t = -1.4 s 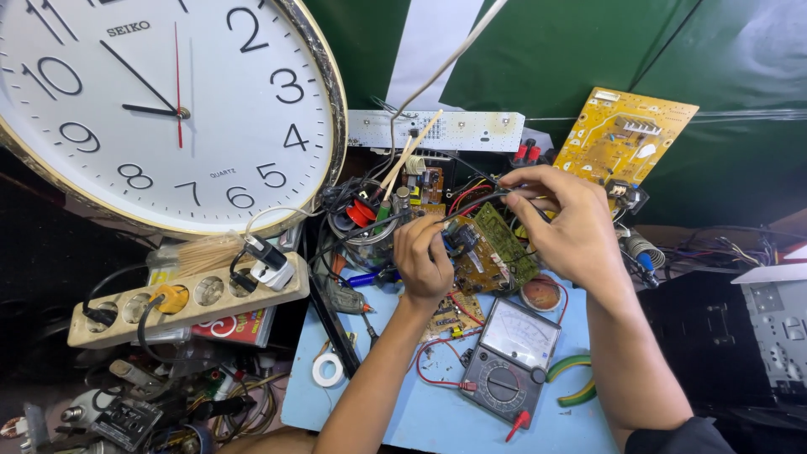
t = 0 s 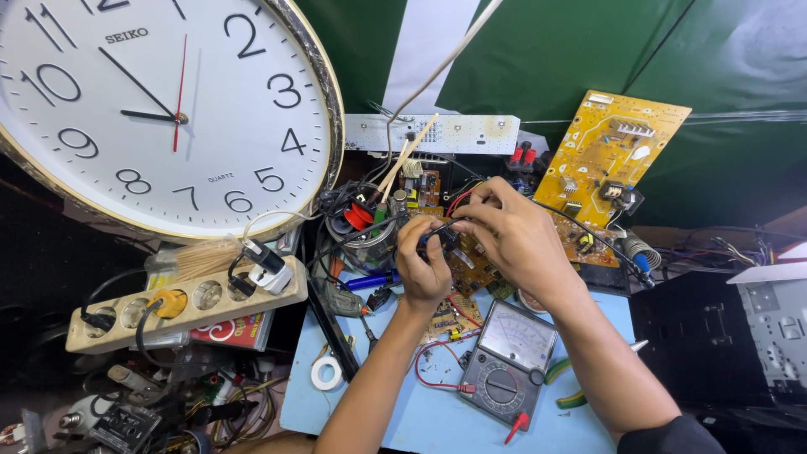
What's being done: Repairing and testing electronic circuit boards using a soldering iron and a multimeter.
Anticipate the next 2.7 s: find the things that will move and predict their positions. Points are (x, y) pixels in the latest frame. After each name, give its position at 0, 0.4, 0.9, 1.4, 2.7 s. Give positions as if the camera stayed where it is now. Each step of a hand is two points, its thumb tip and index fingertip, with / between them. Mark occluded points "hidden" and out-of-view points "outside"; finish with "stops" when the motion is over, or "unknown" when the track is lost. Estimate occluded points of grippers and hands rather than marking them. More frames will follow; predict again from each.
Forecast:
left hand: (431, 235)/(431, 225) (431, 233)/(439, 228) (442, 234)/(442, 226) (453, 231)/(454, 231) (449, 228)/(449, 219)

